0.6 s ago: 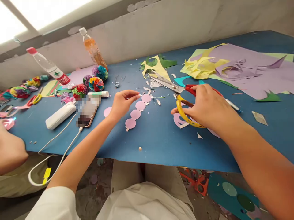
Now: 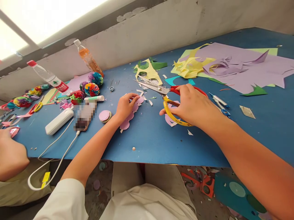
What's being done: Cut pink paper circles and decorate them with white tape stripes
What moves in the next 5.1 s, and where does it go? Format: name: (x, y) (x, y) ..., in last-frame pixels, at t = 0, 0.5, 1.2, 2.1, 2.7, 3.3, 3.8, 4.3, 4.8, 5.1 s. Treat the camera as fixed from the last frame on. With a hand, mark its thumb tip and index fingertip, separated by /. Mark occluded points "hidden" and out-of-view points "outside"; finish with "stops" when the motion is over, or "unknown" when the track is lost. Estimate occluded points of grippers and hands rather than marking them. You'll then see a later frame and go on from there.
scissors with red and yellow handles: (166, 92) (169, 95) (168, 95) (157, 97) stops
chain of pink paper circles with white tape stripes: (132, 112) (132, 112) (127, 107) (146, 117) (144, 119) (142, 119) (143, 119) stops
left hand: (139, 96)/(140, 97) (136, 93)/(137, 97) (128, 86)/(133, 91) (162, 130)/(153, 120) (148, 107)/(147, 107) (147, 113)/(149, 113) (148, 116)/(148, 114) (149, 116)/(149, 114) (149, 114)/(150, 113) (149, 111)/(151, 110)
right hand: (157, 108)/(173, 92) (168, 102)/(178, 100) (171, 99)/(178, 100) (151, 104)/(152, 111) (148, 105)/(148, 109) (144, 118)/(147, 112) (145, 114)/(149, 114) (146, 115)/(150, 111) (145, 117)/(148, 111) (151, 115)/(148, 112)

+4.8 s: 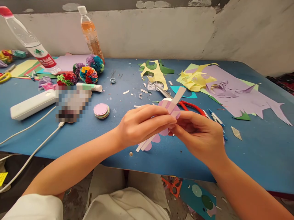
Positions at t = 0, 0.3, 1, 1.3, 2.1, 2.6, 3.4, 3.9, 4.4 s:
chain of pink paper circles with white tape stripes: (157, 125) (157, 125) (158, 125) (159, 125) (158, 126) (159, 124) (161, 119) (151, 125) (115, 123)
left hand: (170, 122)/(173, 121) (168, 118)/(172, 117) (168, 119)/(167, 120) (170, 121)/(172, 122) (168, 98)/(164, 103) (162, 88)/(156, 93) (146, 88)/(149, 87) (170, 104)/(165, 102) (150, 105)/(148, 109)
right hand: (164, 125)/(165, 118) (166, 122)/(164, 118) (175, 115)/(170, 120) (177, 113)/(172, 122) (180, 114)/(171, 119) (177, 107)/(174, 114) (172, 103)/(174, 109) (166, 112)/(164, 115) (184, 116)/(188, 112)

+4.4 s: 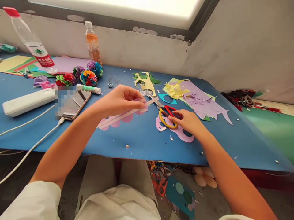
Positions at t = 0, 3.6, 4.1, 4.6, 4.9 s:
scissors with red and yellow handles: (162, 108) hidden (158, 112) (156, 115) (155, 116)
chain of pink paper circles with white tape stripes: (122, 116) (123, 117) (127, 110) (120, 115) (118, 115)
left hand: (148, 104)/(146, 107) (143, 105)/(140, 109) (130, 99)/(130, 96) (131, 113)/(135, 110) (130, 109)/(130, 108)

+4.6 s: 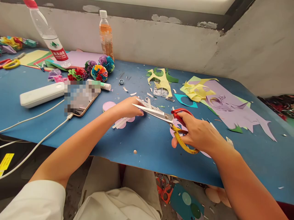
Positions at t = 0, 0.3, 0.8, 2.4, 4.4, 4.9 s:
scissors with red and yellow handles: (171, 119) (170, 121) (166, 123) (171, 117) hidden (180, 113)
chain of pink paper circles with white tape stripes: (129, 116) (127, 116) (127, 122) stops
left hand: (141, 115)/(146, 112) (141, 110)/(141, 109) (146, 96)/(141, 103) (156, 81)/(147, 81) (126, 126)/(129, 127) (123, 125)/(127, 128)
right hand: (175, 131)/(175, 121) (167, 132)/(173, 120) (167, 133)/(172, 119) (167, 134)/(158, 119) unknown

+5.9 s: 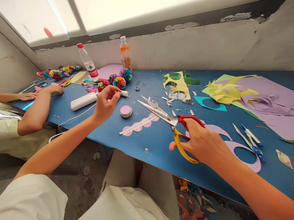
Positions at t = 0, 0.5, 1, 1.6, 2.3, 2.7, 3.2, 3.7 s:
scissors with red and yellow handles: (174, 123) (165, 130) (177, 119) (182, 116) (181, 117) (182, 114) stops
left hand: (125, 97)/(127, 97) (144, 115)/(143, 118) (149, 112)/(148, 116) (148, 120)/(147, 125) (147, 123)/(147, 126) (148, 123)/(154, 121) (142, 134)/(137, 119) (142, 135)/(139, 119)
right hand: (168, 135)/(179, 125) (163, 141)/(173, 130) (169, 131)/(185, 125) (174, 127)/(186, 123) (174, 128)/(185, 124) (175, 125)/(186, 120) (174, 123)/(185, 118) (175, 123)/(185, 117)

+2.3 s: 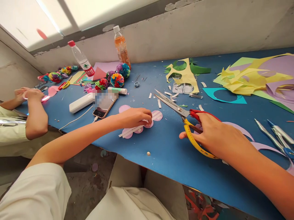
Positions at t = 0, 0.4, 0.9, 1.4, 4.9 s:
scissors with red and yellow handles: (186, 114) (188, 111) (189, 109) (189, 110) (195, 131)
left hand: (147, 122)/(148, 126) (148, 123)/(155, 120) (142, 135)/(136, 118) (142, 137)/(139, 118) (157, 110)/(153, 107)
right hand: (179, 127)/(192, 121) (179, 124)/(193, 117) (178, 123)/(192, 115) (179, 123)/(191, 114) (197, 151)/(181, 134)

